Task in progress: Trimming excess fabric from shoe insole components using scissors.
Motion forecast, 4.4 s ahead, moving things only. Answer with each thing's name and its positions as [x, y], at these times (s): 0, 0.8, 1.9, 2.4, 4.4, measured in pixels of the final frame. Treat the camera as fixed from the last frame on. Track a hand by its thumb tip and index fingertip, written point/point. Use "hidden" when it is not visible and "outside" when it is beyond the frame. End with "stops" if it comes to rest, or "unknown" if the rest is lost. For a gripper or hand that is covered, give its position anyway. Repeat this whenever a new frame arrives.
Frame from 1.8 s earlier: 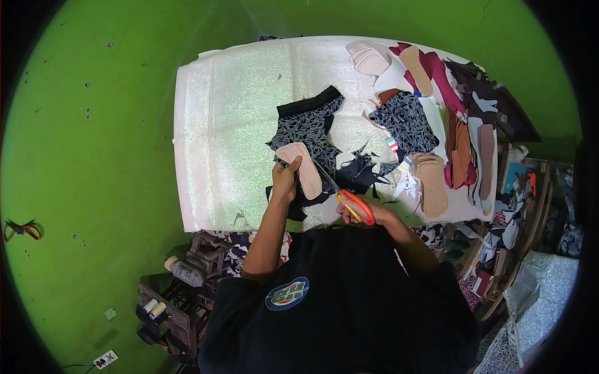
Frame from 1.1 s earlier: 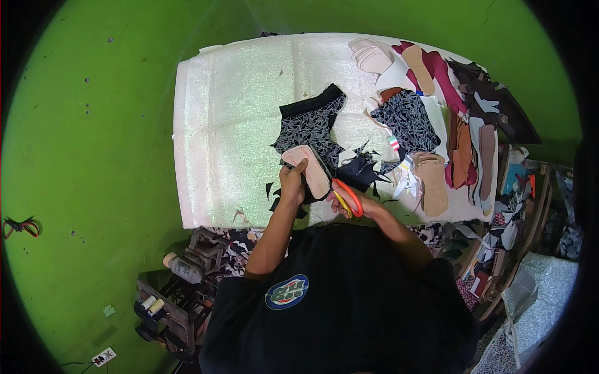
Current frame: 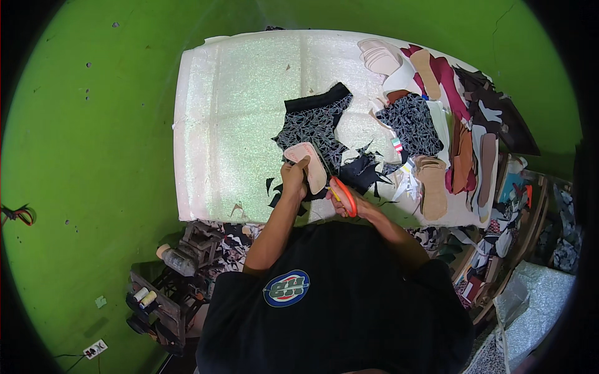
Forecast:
scissors with orange and yellow handles: [333, 179] [335, 177] [338, 179] [354, 153] [350, 191]
pink shoe insole: [312, 165] [314, 166] [311, 166] [318, 170] [290, 164]
left hand: [308, 158]/[308, 152] [311, 159]/[308, 155] [308, 158]/[305, 153] [314, 162]/[311, 158] [295, 135]/[302, 133]
right hand: [332, 179]/[328, 199] [331, 175]/[328, 195] [341, 178]/[340, 198] [339, 165]/[347, 167] [369, 200]/[339, 211]

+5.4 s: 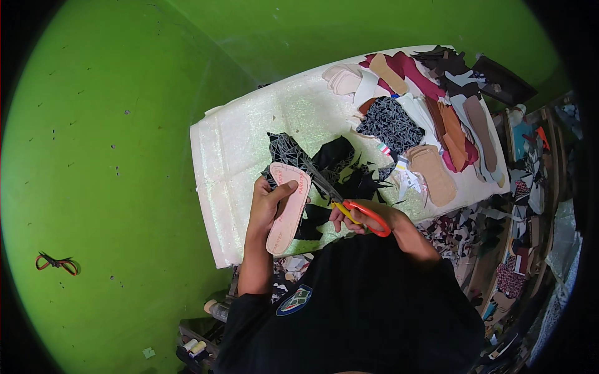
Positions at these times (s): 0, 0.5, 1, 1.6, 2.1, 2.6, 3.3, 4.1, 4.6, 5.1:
scissors with orange and yellow handles: [340, 201] [341, 203] [343, 206] [347, 208] [350, 209] [352, 209] [351, 208] [350, 207] [364, 173] [364, 167]
pink shoe insole: [290, 206] [291, 209] [291, 211] [296, 217] [300, 221] [301, 223] [303, 227] [301, 230] [307, 221] [326, 217]
black and gray patterned fabric: [304, 157] [303, 161] [303, 162] [313, 165] [320, 167] [324, 171] [326, 170] [325, 172] [329, 161] [329, 161]
left hand: [296, 184]/[296, 181] [299, 188]/[300, 183] [300, 190]/[302, 186] [309, 195]/[309, 191] [314, 205]/[313, 201] [314, 204]/[315, 204] [320, 212]/[321, 209] [319, 216]/[320, 214] [319, 205]/[319, 204] [335, 197]/[337, 194]
right hand: [348, 209]/[335, 221] [351, 211]/[337, 226] [356, 216]/[349, 227] [359, 221]/[351, 228] [363, 225]/[355, 229] [363, 225]/[365, 229] [362, 225]/[364, 228] [351, 225]/[362, 224] [350, 200]/[350, 192] [340, 195]/[349, 184]

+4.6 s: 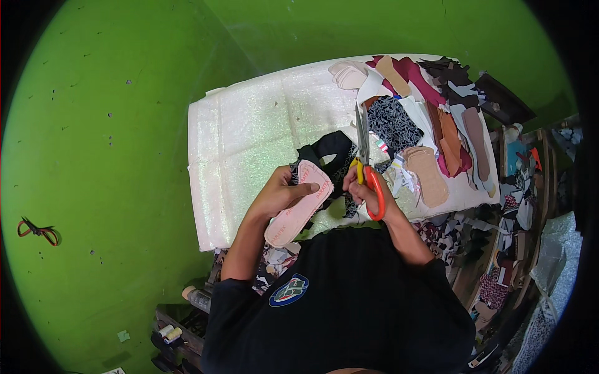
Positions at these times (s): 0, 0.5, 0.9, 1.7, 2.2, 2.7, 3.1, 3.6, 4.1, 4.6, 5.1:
scissors with orange and yellow handles: [364, 163] [365, 157] [369, 153] [358, 191] [356, 192] [353, 194] [352, 194] [352, 194] [353, 195] [356, 194] [358, 197]
pink shoe insole: [303, 204] [322, 201] [328, 204] [312, 193] [323, 194] [327, 192] [328, 193] [327, 193] [320, 196] [315, 200] [312, 202]
left hand: [317, 189]/[316, 188] [334, 182]/[337, 179] [333, 178]/[335, 166] [311, 168]/[304, 155] [318, 166]/[312, 155] [321, 166]/[313, 154] [321, 165]/[314, 154] [321, 165]/[315, 154] [319, 167]/[313, 155] [321, 172]/[317, 161] [322, 177]/[319, 167]
right hand: [348, 187]/[347, 181] [339, 181]/[348, 172] [342, 179]/[352, 171] [350, 219]/[362, 192] [349, 215]/[357, 200] [355, 210]/[351, 205] [354, 208]/[352, 214] [349, 208]/[349, 213] [351, 213]/[351, 214] [366, 216]/[351, 212] [362, 218]/[362, 221]

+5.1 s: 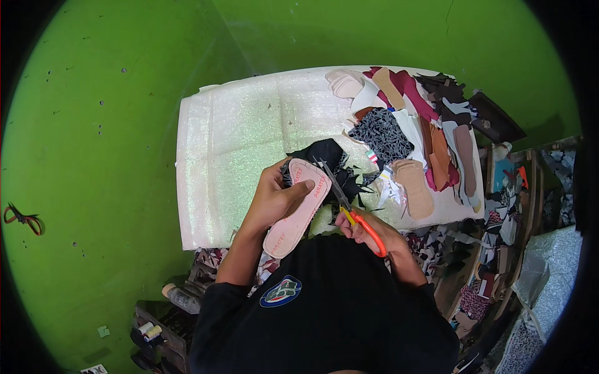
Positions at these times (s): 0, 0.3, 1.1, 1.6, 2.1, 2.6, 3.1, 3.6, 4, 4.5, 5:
scissors with orange and yellow handles: [347, 207] [346, 207] [346, 208] [348, 209] [345, 208] [363, 198] [355, 195] [352, 197] [352, 197] [371, 181] [367, 183]
left hand: [314, 185]/[311, 175] [314, 185]/[311, 175] [314, 188]/[313, 179] [314, 191]/[313, 180] [317, 193]/[316, 183] [320, 189]/[318, 183] [318, 194]/[317, 189] [317, 194]/[315, 189] [315, 195]/[314, 190] [314, 191]/[315, 186] [319, 188]/[320, 185]
right hand: [350, 227]/[349, 230] [345, 226]/[347, 227] [353, 228]/[342, 226] [346, 231]/[351, 220] [344, 227]/[347, 220] [355, 225]/[368, 198] [353, 226]/[364, 183] [352, 229]/[362, 188] [353, 223]/[367, 190] [383, 199]/[354, 202] [385, 196]/[355, 217]

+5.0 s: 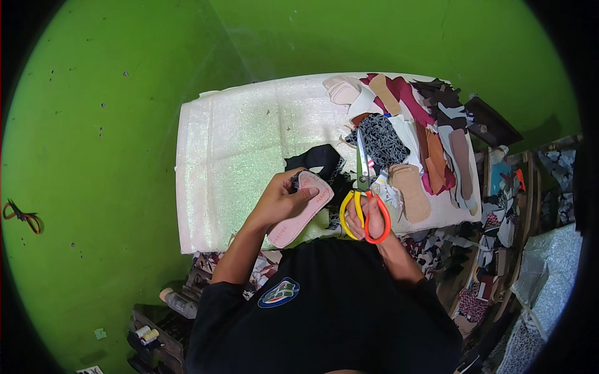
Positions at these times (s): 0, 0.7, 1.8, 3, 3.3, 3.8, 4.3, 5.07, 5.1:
scissors with orange and yellow handles: [363, 187] [360, 175] [358, 188] [357, 190] [356, 191] [363, 189] [358, 166] [344, 167] [344, 165]
pink shoe insole: [303, 211] [310, 209] [307, 209] [303, 214] [303, 215] [304, 215] [314, 217] [316, 209] [318, 208]
left hand: [316, 192]/[317, 188] [329, 188]/[331, 183] [322, 188]/[329, 183] [321, 195]/[323, 189] [319, 196]/[323, 190] [324, 197]/[326, 195] [334, 200]/[335, 197] [332, 200]/[334, 191] [331, 199]/[332, 188]
right hand: [381, 199]/[352, 220] [351, 198]/[350, 180] [358, 225]/[365, 182] [360, 222]/[370, 184] [361, 218]/[373, 182] [356, 219]/[359, 193] [341, 192]/[345, 177] stops

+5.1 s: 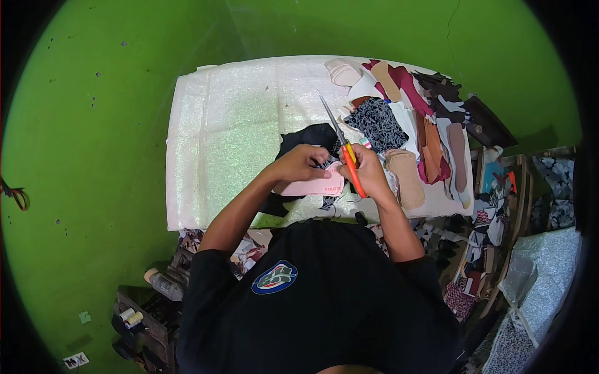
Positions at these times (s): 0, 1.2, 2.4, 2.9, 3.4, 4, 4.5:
scissors with orange and yellow handles: [343, 144] [371, 94] [375, 113] [367, 126] [366, 139] [348, 168] [348, 169]
pink shoe insole: [314, 186] [311, 124] [317, 122] [311, 124] [297, 118] [295, 111] [300, 114]
left hand: [328, 177]/[329, 167] [313, 145]/[328, 136] [323, 125]/[331, 126] [328, 134]/[325, 129] [316, 129]/[311, 124] [313, 122]/[308, 116] [316, 127]/[310, 117]
right hand: [339, 169]/[343, 159] [351, 118]/[357, 111] [351, 131]/[358, 128] [346, 140]/[354, 139] [351, 154]/[351, 154] [346, 181]/[336, 181] [348, 181]/[335, 181]

